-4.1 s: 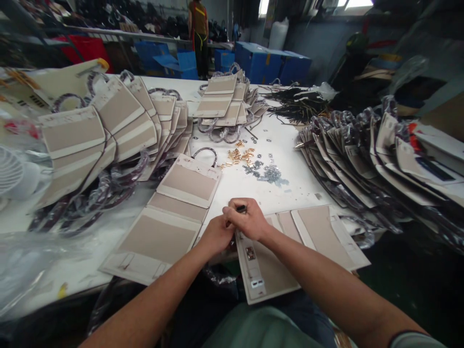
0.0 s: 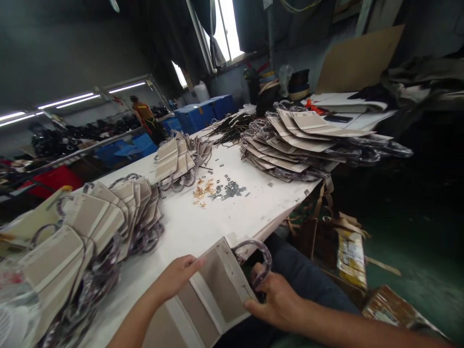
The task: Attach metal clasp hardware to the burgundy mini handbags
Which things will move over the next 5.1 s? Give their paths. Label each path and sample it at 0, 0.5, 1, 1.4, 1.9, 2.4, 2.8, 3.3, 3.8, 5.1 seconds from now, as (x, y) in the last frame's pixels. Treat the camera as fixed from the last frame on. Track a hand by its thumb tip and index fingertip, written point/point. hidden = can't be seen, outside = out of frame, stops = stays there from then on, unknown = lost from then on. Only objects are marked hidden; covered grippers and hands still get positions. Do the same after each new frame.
burgundy handbag panel with beige lining: (197, 304) (213, 303) (193, 325) (186, 336) (188, 341) (184, 329) (190, 327) stops
small silver backing plate: hidden hidden hidden hidden hidden hidden hidden hidden (250, 194) (218, 255)
left hand: (205, 260)/(197, 274) (208, 265)/(217, 263) unknown
right hand: (248, 302)/(251, 301) (250, 306)/(255, 310) (234, 304)/(239, 308) (239, 276)/(247, 277) (222, 262)/(221, 259) (221, 259)/(220, 258) (223, 260)/(219, 256) (227, 236)/(225, 235) (247, 198)/(247, 198) (214, 257)/(210, 263)

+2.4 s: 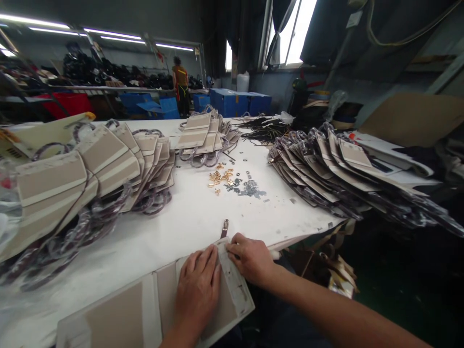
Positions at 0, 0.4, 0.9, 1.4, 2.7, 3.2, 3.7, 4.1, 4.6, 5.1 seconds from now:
small silver backing plate: hidden hidden hidden (269, 200) (221, 248) (219, 250) (224, 248) stops
square silver clasp washer: hidden hidden hidden hidden hidden hidden hidden (235, 180) (240, 182) (233, 276)
left hand: (216, 266)/(218, 249) (216, 264)/(220, 248) (218, 268)/(220, 250) (215, 270)/(218, 251) (210, 272)/(215, 254) (208, 271)/(213, 250) (204, 267)/(209, 248) (205, 268)/(210, 245) (211, 268)/(214, 247) (219, 269)/(216, 249)
right hand: (230, 255)/(228, 254) (231, 256)/(226, 250) (244, 234)/(240, 232) (268, 202)/(266, 203) (224, 250)/(216, 254) (225, 251)/(219, 247) (240, 186)/(237, 183) (236, 184)/(235, 181) (242, 184)/(239, 185) (239, 274)/(230, 276)

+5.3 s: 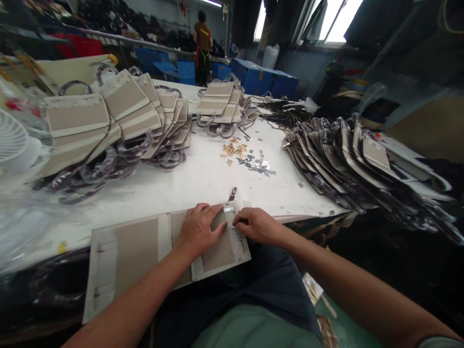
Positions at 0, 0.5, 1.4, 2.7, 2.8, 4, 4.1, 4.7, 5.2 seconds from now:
metal prong-bending hand tool: hidden hidden hidden hidden hidden (232, 189) (231, 193) (221, 192) (223, 201)
right hand: (241, 225)/(233, 226) (237, 232)/(235, 231) (239, 231)/(239, 236) (235, 225)/(233, 226) (235, 225)/(234, 225) (219, 178)/(230, 195) (226, 171)/(234, 192) (206, 184)/(223, 201) (218, 177)/(230, 197)

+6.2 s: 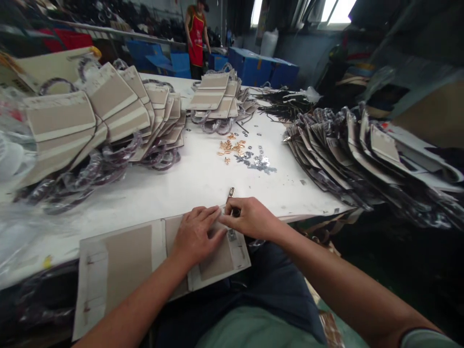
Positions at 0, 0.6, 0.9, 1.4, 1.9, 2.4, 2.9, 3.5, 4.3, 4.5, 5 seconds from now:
burgundy handbag panel with beige lining: (165, 263) (168, 264) (167, 263) (167, 263) (167, 263) (167, 263) (167, 263) (167, 263) (167, 263) (166, 261) (148, 230)
metal prong-bending hand tool: (235, 212) (234, 213) (235, 210) (237, 218) (242, 212) (246, 217) (236, 220) (211, 221) (258, 234) (285, 251) (347, 248)
left hand: (222, 229)/(221, 212) (230, 277)/(235, 246) (221, 272)/(236, 243) (222, 272)/(236, 241) (223, 270)/(236, 238) (224, 267)/(236, 237) (224, 268)/(235, 237) (220, 270)/(234, 237) (221, 272)/(234, 240) (219, 272)/(238, 244) (109, 282)/(116, 210)
right hand: (222, 217)/(228, 220) (233, 223)/(232, 221) (232, 219)/(232, 217) (236, 225)/(232, 223) (236, 216)/(236, 217) (256, 183)/(258, 198) (227, 201)/(237, 218) (189, 226)/(211, 235) (255, 209)/(259, 232) (298, 218)/(295, 246) (327, 245)/(314, 244)

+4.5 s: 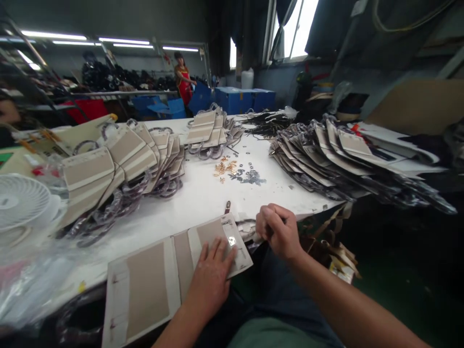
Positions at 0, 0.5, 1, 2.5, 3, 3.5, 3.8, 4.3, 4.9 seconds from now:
burgundy handbag panel with beige lining: (178, 273) (165, 239) (230, 248) (197, 224) (297, 278) (265, 271) (257, 246) (263, 238) (269, 231)
metal prong-bending hand tool: (260, 235) (295, 223) hidden (251, 261) (327, 196) (256, 226) (234, 213) (245, 195) (243, 217)
small silver backing plate: (226, 221) hidden hidden hidden (191, 279) (234, 308) (224, 273) (235, 260) (238, 255)
square silver clasp washer: (232, 241) hidden hidden hidden (222, 240) (239, 268) (225, 249) (233, 239) (234, 235)
left hand: (224, 275)/(237, 248) (154, 239)/(148, 216) (207, 236)/(189, 202) (186, 255)/(194, 203) (67, 277)/(31, 195) (236, 277)/(241, 264) (226, 251)/(226, 248) (233, 242)/(232, 243) (237, 235)/(234, 236)
right hand: (264, 209)/(268, 231) (275, 220)/(276, 225) (302, 184)/(296, 213) (180, 323)/(198, 196) (295, 225)/(253, 193) (254, 244)/(237, 233) (235, 227)/(221, 219) (232, 197)/(232, 200) (250, 194)/(255, 207)

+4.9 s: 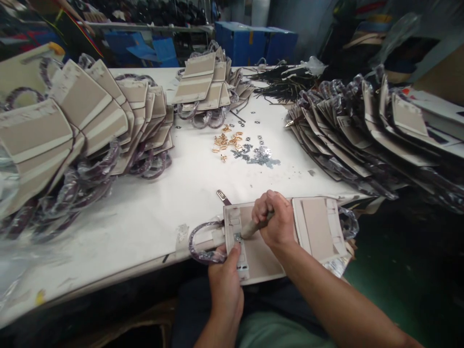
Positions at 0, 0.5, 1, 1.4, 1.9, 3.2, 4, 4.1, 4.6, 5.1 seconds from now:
burgundy handbag panel with beige lining: (284, 237) (285, 239) (285, 244) (286, 239) (288, 244) (285, 243) (280, 239) (280, 239) (282, 248) (280, 248)
metal prong-bending hand tool: (254, 226) (229, 219) (222, 231) (235, 247) (252, 233) hidden hidden hidden (267, 200) (258, 213)
left hand: (242, 242)/(237, 239) (240, 245)/(236, 242) (239, 250)/(236, 249) (240, 249)/(237, 244) (241, 250)/(237, 244) (236, 240)/(233, 217) (237, 237)/(234, 214) (238, 237)/(235, 214) (231, 229)/(233, 216) (226, 214)/(224, 202)
right hand: (268, 191)/(272, 211) (207, 221)/(227, 235) (198, 236)/(224, 245) (233, 221)/(242, 248) (239, 209)/(250, 233) (245, 219)/(246, 223) (244, 219)/(244, 224) (245, 219)/(244, 225) (252, 198)/(247, 199) (253, 188)/(257, 211)

